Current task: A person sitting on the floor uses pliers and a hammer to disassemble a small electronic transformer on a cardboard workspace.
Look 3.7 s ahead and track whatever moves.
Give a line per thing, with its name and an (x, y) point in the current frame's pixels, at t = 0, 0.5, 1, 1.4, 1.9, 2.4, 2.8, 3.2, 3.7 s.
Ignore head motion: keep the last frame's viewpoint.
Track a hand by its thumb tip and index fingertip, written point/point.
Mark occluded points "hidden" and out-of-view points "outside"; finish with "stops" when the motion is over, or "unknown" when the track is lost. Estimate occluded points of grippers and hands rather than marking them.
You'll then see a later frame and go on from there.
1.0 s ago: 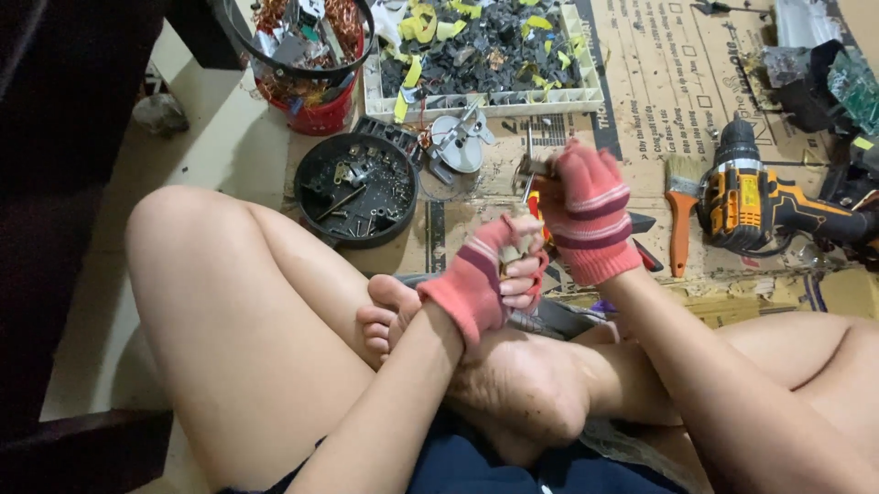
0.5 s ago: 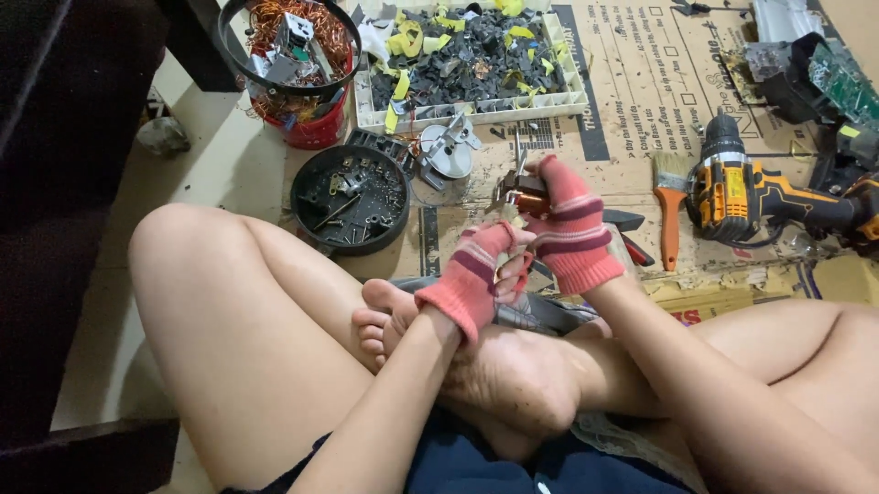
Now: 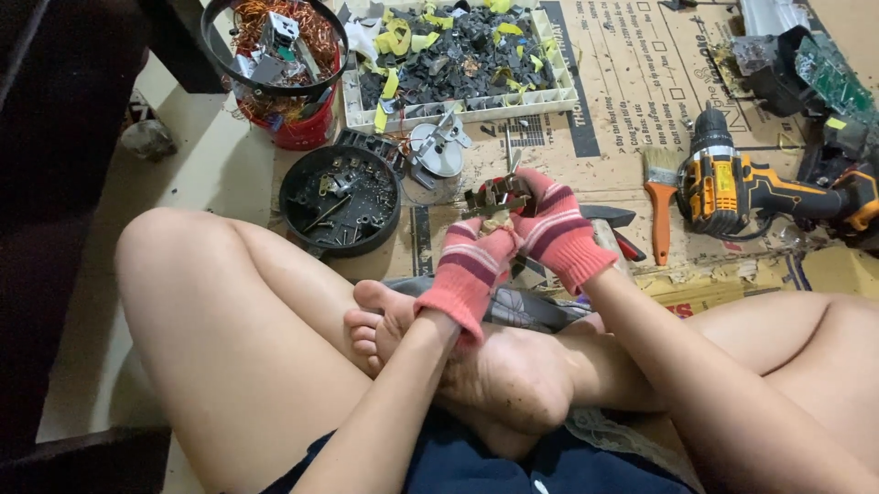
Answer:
small copper-coil transformer: (500, 198) (502, 192) (496, 187) (485, 204) (481, 206) (498, 207) (545, 183) (610, 176) (525, 212)
screwdriver with red and clear handle: (497, 228) (498, 225) (490, 222) (485, 225) (483, 226) (500, 243) (506, 243) (493, 230) hidden
left hand: (494, 216)/(499, 231) (526, 230)/(510, 242) (519, 257)/(500, 260) (504, 261)/(485, 262) (500, 258)/(482, 258) (526, 247)/(499, 251) (526, 254)/(511, 261) (513, 225)/(483, 222) (524, 175)/(504, 182)
right hand: (507, 215)/(501, 182) (506, 208)/(492, 175) (505, 187)/(504, 161) (502, 212)/(489, 184) (504, 214)/(482, 183) (511, 225)/(500, 193) (530, 201)/(530, 190) (585, 183)/(601, 184) (525, 246)/(514, 216)

